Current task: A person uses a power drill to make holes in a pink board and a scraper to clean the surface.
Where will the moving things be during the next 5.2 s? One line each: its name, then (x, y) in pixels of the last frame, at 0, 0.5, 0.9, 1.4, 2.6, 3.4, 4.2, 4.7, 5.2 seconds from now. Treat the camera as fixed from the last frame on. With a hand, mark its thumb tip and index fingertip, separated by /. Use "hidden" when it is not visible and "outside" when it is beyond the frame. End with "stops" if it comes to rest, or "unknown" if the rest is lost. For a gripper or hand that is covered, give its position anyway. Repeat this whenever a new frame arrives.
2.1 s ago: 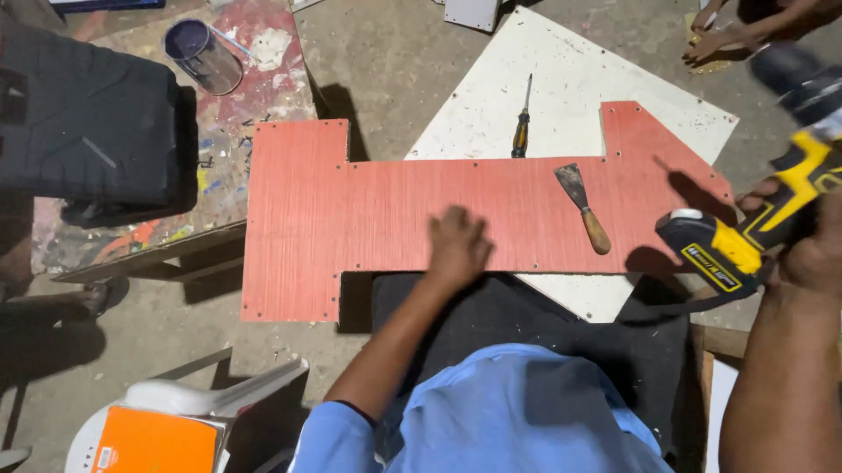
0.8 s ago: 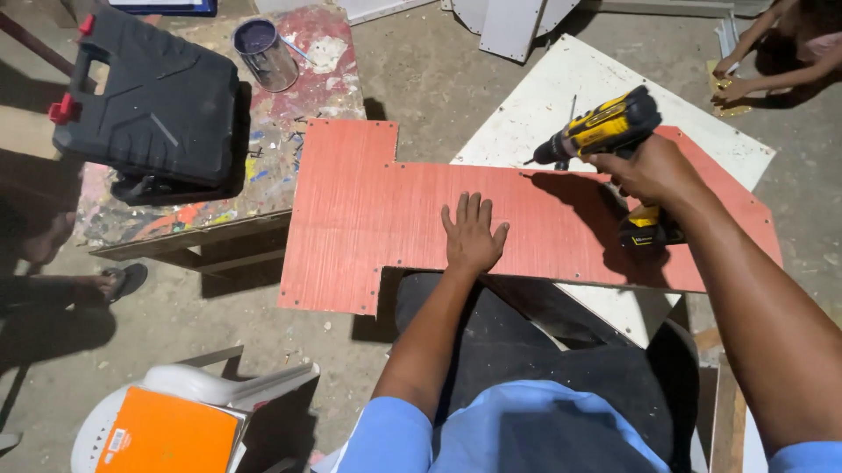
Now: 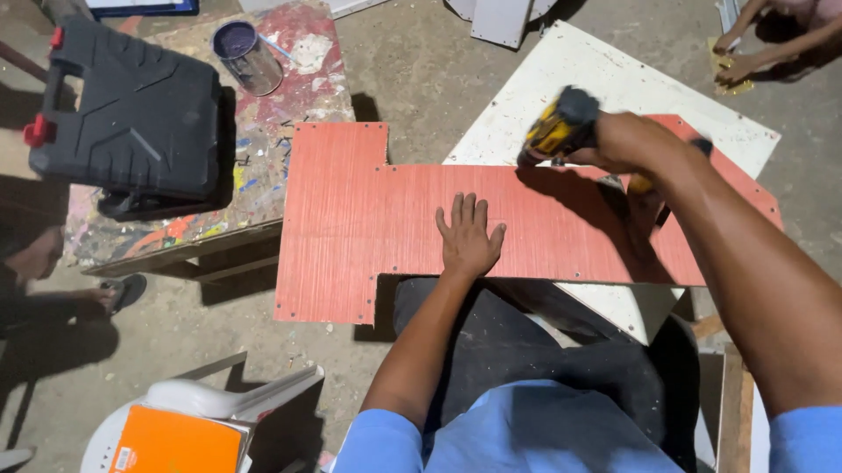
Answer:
yellow and black cordless drill: (579, 138) (581, 124) (573, 127) (576, 132) (657, 182) (712, 223) (701, 223) stops
wooden-handled metal scraper: (625, 217) (625, 217) (625, 217) (625, 217) (625, 217) (625, 217) (600, 204) (538, 205) (538, 195)
left hand: (502, 227)/(483, 205) (565, 93)/(555, 87) (555, 94)/(555, 98) (556, 96)/(557, 97) (520, 162)/(522, 143) (464, 162)/(459, 164) (504, 164)/(488, 178) (506, 157)/(489, 171) (493, 155)/(489, 170)
right hand: (572, 161)/(593, 145) (573, 161)/(576, 159) (570, 162)/(579, 165) (568, 162)/(575, 169) (645, 214)/(637, 186) (712, 245)/(723, 199) (589, 214)/(599, 204) (521, 180)/(528, 186) (518, 180)/(521, 197)

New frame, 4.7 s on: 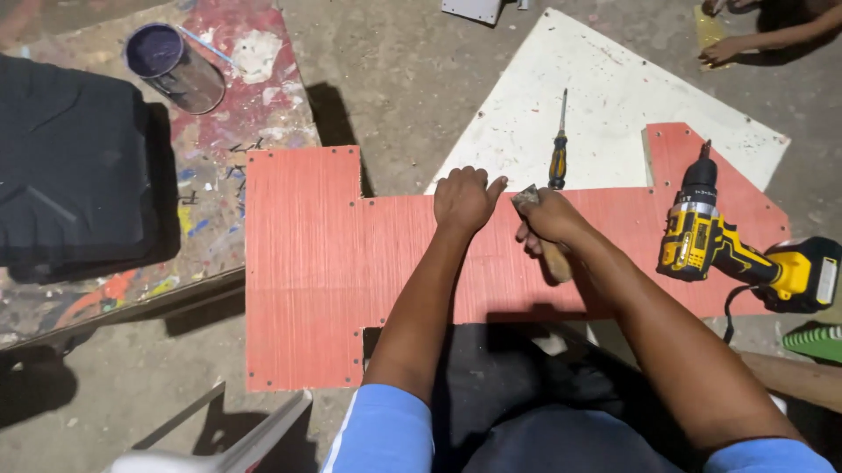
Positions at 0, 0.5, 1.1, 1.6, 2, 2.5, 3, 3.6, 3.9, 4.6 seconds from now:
wooden-handled metal scraper: (542, 234) (545, 225) (524, 197) (544, 215) (519, 203) (547, 213) (536, 210) (545, 216) (540, 220) (528, 234)
left hand: (503, 179)/(482, 191) (487, 175)/(482, 190) (482, 168)/(479, 181) (474, 170)/(470, 184) (480, 173)/(475, 189) (493, 189)/(470, 191) (479, 177)/(475, 191) stops
right hand: (521, 205)/(527, 207) (516, 202)/(520, 221) (509, 194)/(523, 197) (507, 192)/(511, 204) (497, 187)/(534, 207) (538, 176)/(542, 186) (533, 213)/(533, 212) (536, 224)/(526, 209) (524, 221)/(521, 212) (518, 198)/(514, 211)

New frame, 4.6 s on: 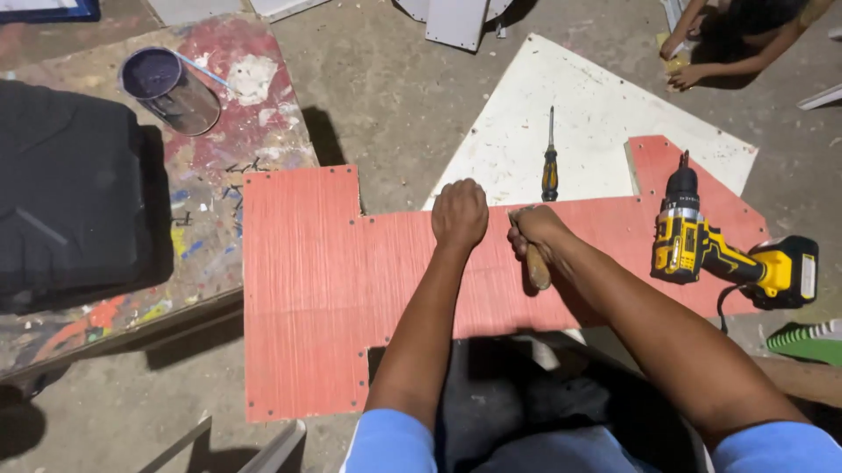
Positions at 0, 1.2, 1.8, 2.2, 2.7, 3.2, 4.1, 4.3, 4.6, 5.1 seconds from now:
yellow and black cordless drill: (710, 252) (710, 252) (679, 247) (717, 285) (677, 378) (608, 386) (608, 256) (606, 247) (565, 190) (577, 204)
wooden-handled metal scraper: (529, 250) (580, 263) (595, 279) stops
left hand: (476, 192)/(474, 204) (475, 193)/(470, 202) (460, 313)/(469, 321) (474, 356)/(475, 347) (540, 303)/(551, 301) (520, 311)/(529, 312) (509, 223)/(502, 214) (511, 223)/(507, 212) (518, 189)/(498, 169) (573, 164)/(567, 187)
right hand: (517, 216)/(513, 229) (570, 264)/(581, 238) (688, 274)/(692, 219) (725, 322)/(744, 287) (663, 416)/(665, 408) (628, 423)/(617, 376) (584, 301)/(590, 272) (586, 287)/(588, 264) (569, 230)/(577, 230) (558, 223)/(573, 233)

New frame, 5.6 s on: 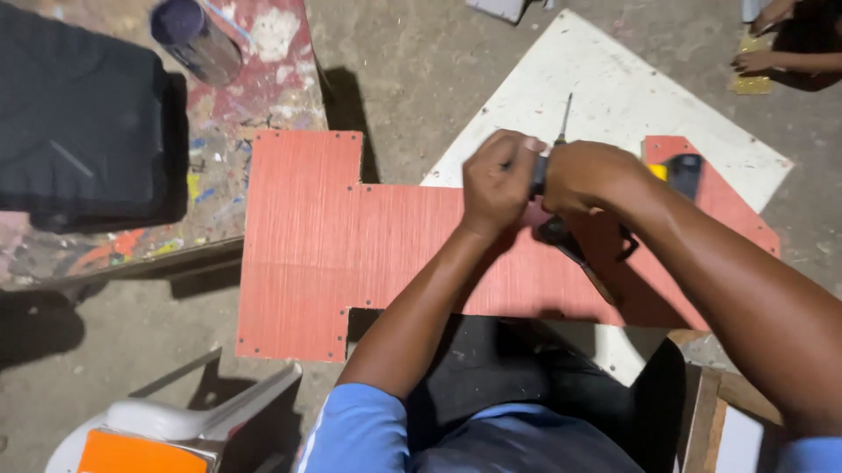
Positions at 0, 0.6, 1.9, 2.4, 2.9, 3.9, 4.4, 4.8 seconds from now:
yellow and black cordless drill: (566, 177) (712, 215) (725, 304) hidden hidden outside (661, 226) (617, 194)
pink board shaped like a numeral one: (500, 252) (500, 252) (524, 253) (549, 264) (631, 271) (665, 273) (657, 263) (657, 263)
left hand: (533, 139)/(547, 152) (508, 235)/(502, 215) (283, 283)/(256, 287) (317, 313)/(294, 309) (373, 291)/(348, 283) (405, 282)/(368, 252) (488, 259)/(457, 219) (489, 261)/(462, 224)
right hand: (556, 198)/(572, 202) (696, 257)/(708, 231) (709, 326)/(746, 299) unknown

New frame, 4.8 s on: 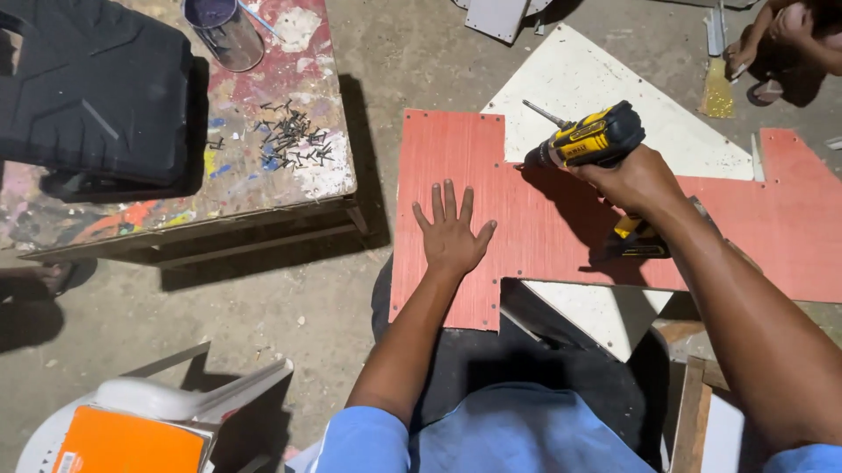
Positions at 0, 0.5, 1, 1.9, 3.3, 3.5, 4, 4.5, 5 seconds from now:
yellow and black cordless drill: (605, 158) (577, 145) (575, 137) (576, 138) (609, 246) stops
wooden-handled metal scraper: (710, 226) (710, 226) (710, 226) (710, 226) (710, 226) (702, 231) (615, 188) (542, 191) (541, 180)
left hand: (492, 223)/(467, 193) (491, 222)/(466, 191) (489, 225)/(464, 194) (490, 223)/(465, 193) (492, 152)/(487, 161) (508, 216)/(501, 214) (520, 215)/(511, 215) (524, 213)/(514, 214) (529, 217)/(516, 215)
right hand: (579, 173)/(594, 180) (569, 175)/(590, 159) (570, 157)/(583, 163) (568, 160)/(579, 164) (683, 234)/(686, 205) (694, 236)/(707, 231) (603, 170)/(605, 169) (528, 177)/(532, 184) (519, 178)/(526, 190)

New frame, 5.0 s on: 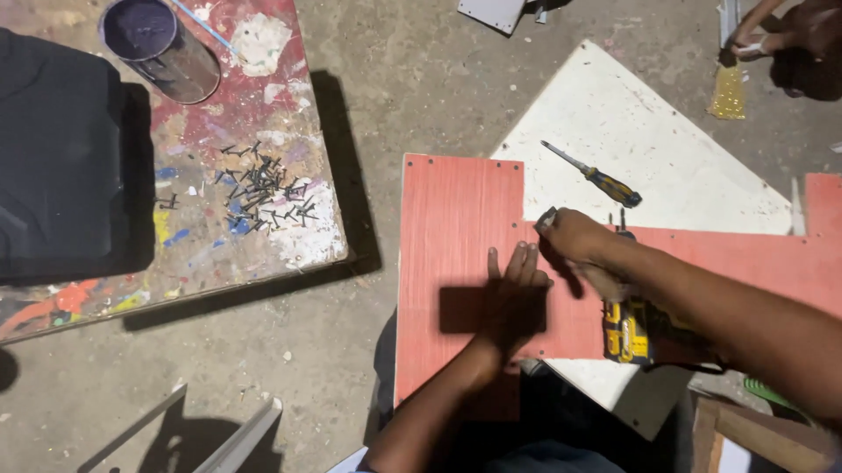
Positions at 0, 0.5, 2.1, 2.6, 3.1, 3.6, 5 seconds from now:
yellow and black cordless drill: (645, 322) (645, 322) (645, 322) (681, 284) (630, 335) (693, 445) (658, 332)
wooden-handled metal scraper: (576, 256) (572, 257) (728, 242) (765, 284) stops
left hand: (555, 283)/(538, 279) (559, 279)/(544, 278) (497, 252)/(503, 247) unknown
right hand: (541, 236)/(548, 247) (545, 229)/(551, 235) (728, 257)/(712, 229) (689, 323)/(683, 258) (633, 374)/(642, 324) (666, 460)/(670, 452) (628, 354)/(638, 332)

